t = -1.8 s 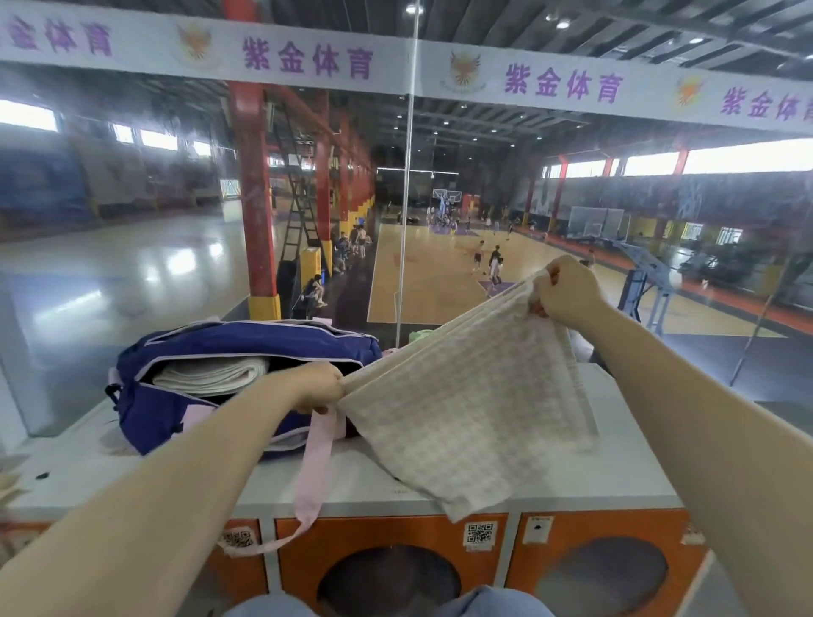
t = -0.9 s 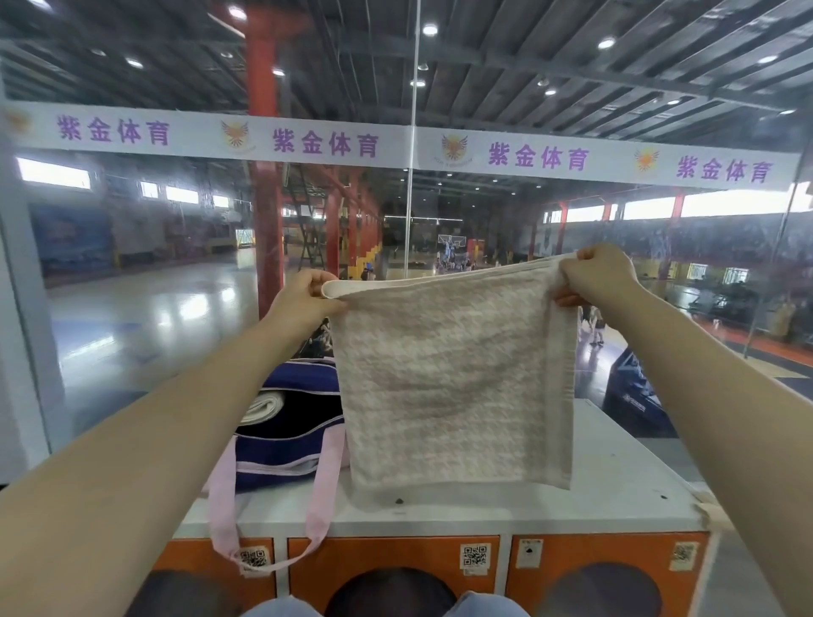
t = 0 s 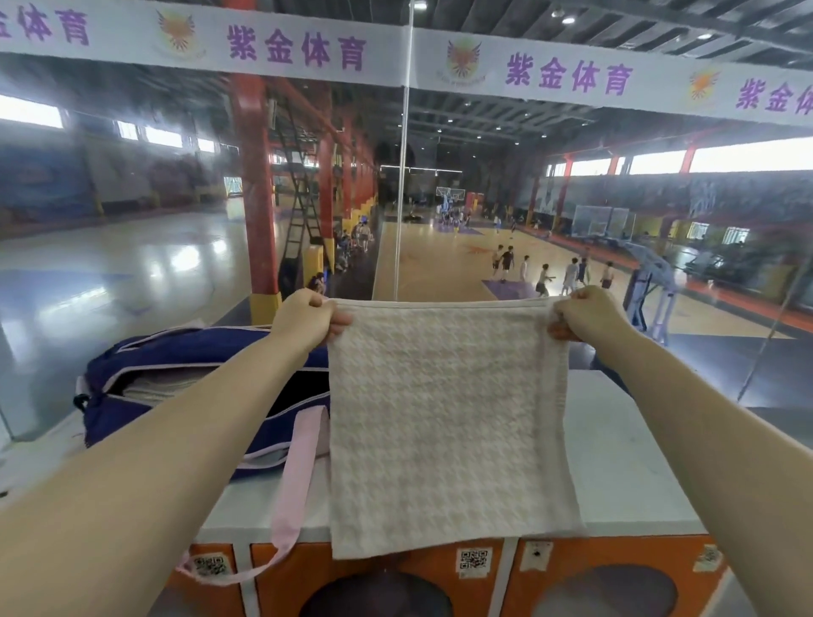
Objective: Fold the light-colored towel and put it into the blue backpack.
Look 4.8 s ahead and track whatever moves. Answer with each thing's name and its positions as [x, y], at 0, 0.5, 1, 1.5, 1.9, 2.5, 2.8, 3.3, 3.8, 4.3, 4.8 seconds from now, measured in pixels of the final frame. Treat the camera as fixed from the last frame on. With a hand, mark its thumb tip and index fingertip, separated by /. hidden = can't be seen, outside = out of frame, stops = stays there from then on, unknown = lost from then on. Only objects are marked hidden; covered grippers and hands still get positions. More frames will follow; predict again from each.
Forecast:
light checked towel: [451, 424] [457, 445] [461, 476] [458, 478] [463, 479] [480, 474] [469, 458] [391, 479] [409, 464] [407, 475] [395, 470]
left hand: [334, 303]/[339, 307] [341, 351]/[347, 360] [355, 479]/[356, 475] [361, 473]/[357, 460] [434, 476]/[410, 432] [485, 487]/[476, 446] [476, 474]/[469, 439] [335, 413]/[356, 426] [364, 423]/[346, 446] [376, 458]/[358, 459] [374, 424]/[351, 421]
right hand: [563, 314]/[557, 312] [578, 360]/[570, 361] [588, 486]/[571, 468] [562, 481]/[575, 488] [553, 496]/[580, 496] [552, 450]/[558, 445] [508, 403]/[516, 399] [369, 438]/[379, 411] [336, 485]/[361, 500] [443, 443]/[457, 434] [427, 434]/[429, 445]

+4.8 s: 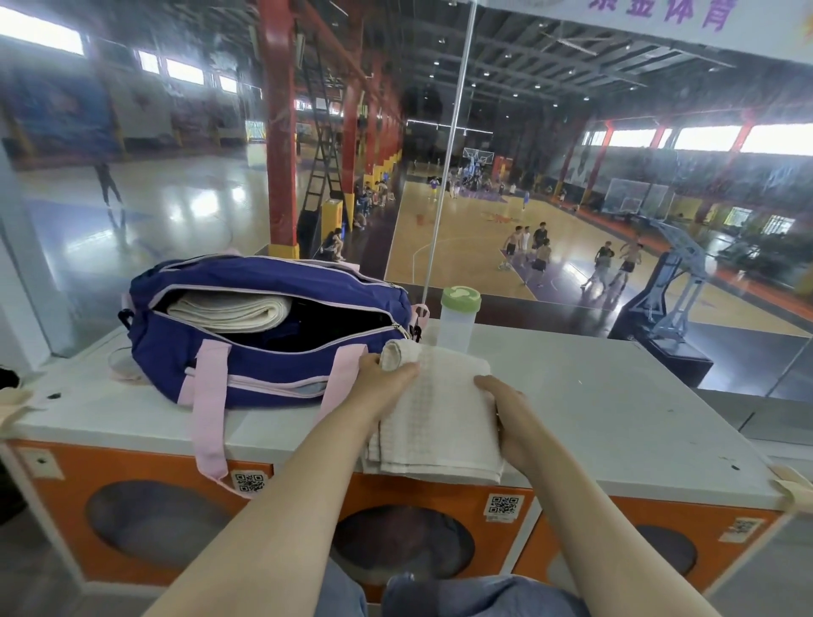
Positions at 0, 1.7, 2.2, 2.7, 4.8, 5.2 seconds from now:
light checked towel: [434, 412] [309, 370] [307, 367] [310, 353] [312, 328] [319, 325]
left hand: [418, 364]/[392, 361] [297, 292]/[295, 292] [295, 261]/[298, 264] [289, 249]/[296, 247] unknown
right hand: [470, 380]/[469, 393] [330, 317]/[320, 306] [332, 316]/[320, 304] [319, 283]/[334, 259] [310, 302]/[317, 268] unknown

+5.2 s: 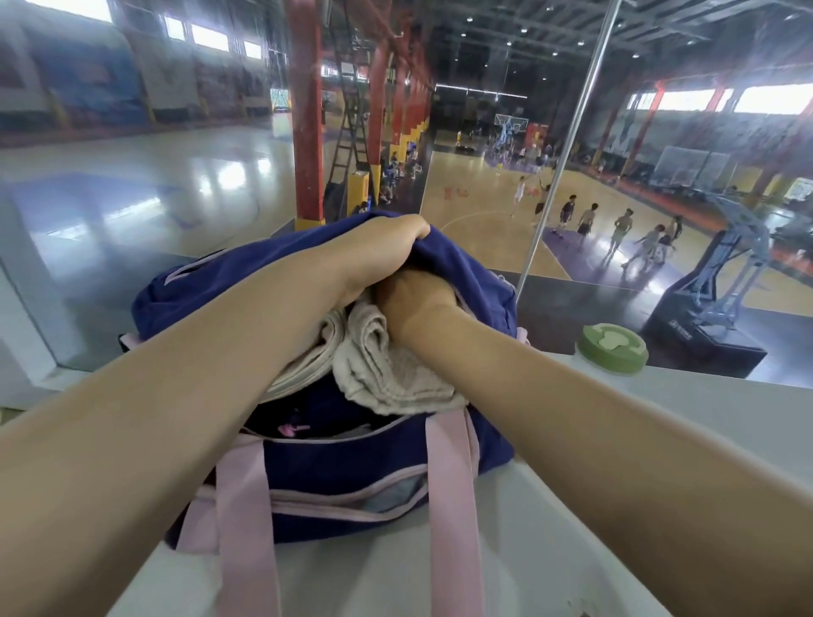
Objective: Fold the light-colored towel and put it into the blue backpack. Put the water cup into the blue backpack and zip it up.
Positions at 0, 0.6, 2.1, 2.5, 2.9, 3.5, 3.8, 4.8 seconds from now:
light checked towel: [386, 378] [397, 367] [541, 509] stops
blue bag with pink straps: hidden [324, 395] [327, 424] [324, 402] [321, 406] [394, 465] [440, 505] [443, 488]
clear cup with green lid: [605, 363] [605, 363] [609, 395] [587, 378] [593, 374] [622, 296] [566, 312] [517, 335]

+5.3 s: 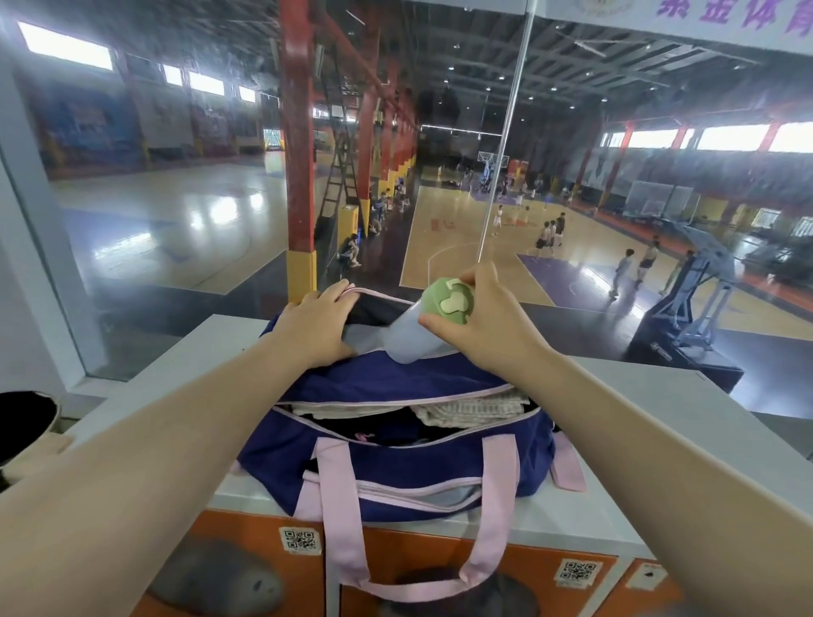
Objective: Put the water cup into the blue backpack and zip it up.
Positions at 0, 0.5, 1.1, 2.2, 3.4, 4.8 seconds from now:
clear cup with green lid: [427, 321] [369, 329] [347, 326] [342, 325] hidden [368, 317]
left hand: [356, 351]/[357, 292] [344, 303]/[367, 274] [337, 280]/[370, 263] [329, 288]/[361, 275] [400, 316]/[424, 298] [521, 337]/[512, 345]
right hand: [420, 316]/[457, 287] [381, 341]/[378, 309] [349, 331]/[345, 309] [342, 341]/[339, 302] [534, 340]/[536, 317] [529, 337]/[520, 354]

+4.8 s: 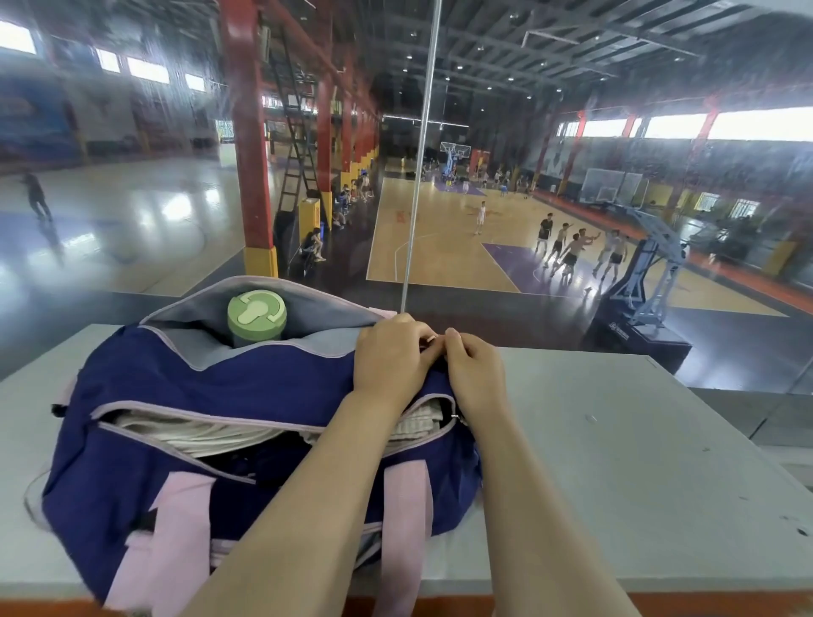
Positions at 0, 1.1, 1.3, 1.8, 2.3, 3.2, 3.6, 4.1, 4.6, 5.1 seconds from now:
blue bag with pink straps: [264, 439] [271, 437] [262, 439] [288, 435] [293, 438] [300, 434] [281, 436] [278, 444] stops
left hand: [442, 334]/[434, 343] [343, 296]/[337, 304] [338, 305]/[336, 319] [262, 291]/[271, 305] [156, 281]/[160, 294] [166, 223]/[153, 202] [302, 409]/[309, 349] [273, 306]/[291, 308] [125, 366]/[147, 334] [113, 353]/[137, 355]
right hand: [451, 334]/[440, 355] [444, 342]/[444, 335] [373, 318]/[361, 295] [373, 309]/[363, 314] [384, 314]/[374, 319] [392, 319]/[388, 312] [358, 424]/[370, 346] [422, 330]/[411, 354] [410, 325]/[397, 346] [186, 399]/[174, 386]

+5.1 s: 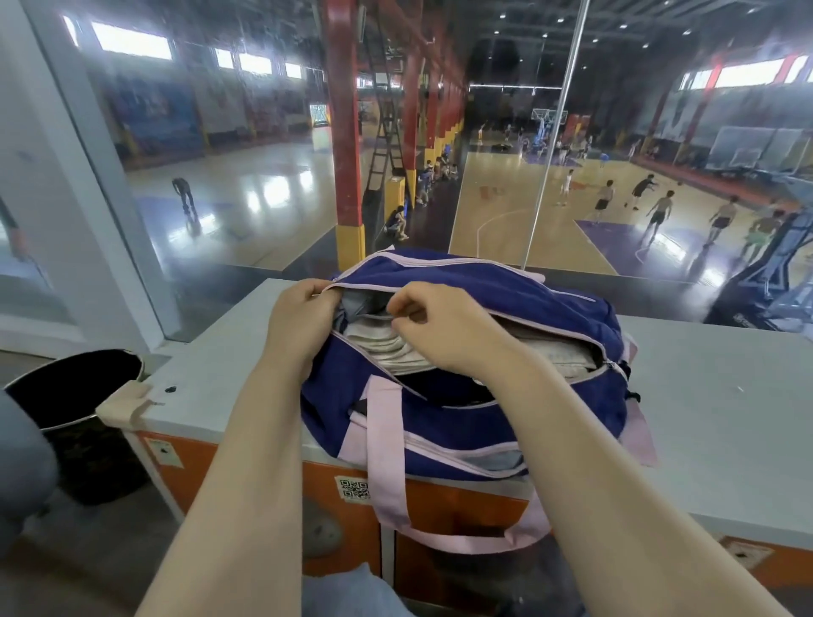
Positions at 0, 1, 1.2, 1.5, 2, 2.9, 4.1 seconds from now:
left hand: [336, 286]/[348, 289] [545, 347]/[555, 346] [577, 361]/[559, 342] [594, 360]/[562, 349] [569, 355]/[560, 355] [536, 335]/[530, 339] [518, 327]/[510, 328]
right hand: [396, 320]/[385, 311] [604, 326]/[617, 348] [597, 328]/[585, 333] [587, 330]/[581, 326] [569, 357]/[569, 332] [554, 337]/[582, 356] [535, 331]/[543, 302]

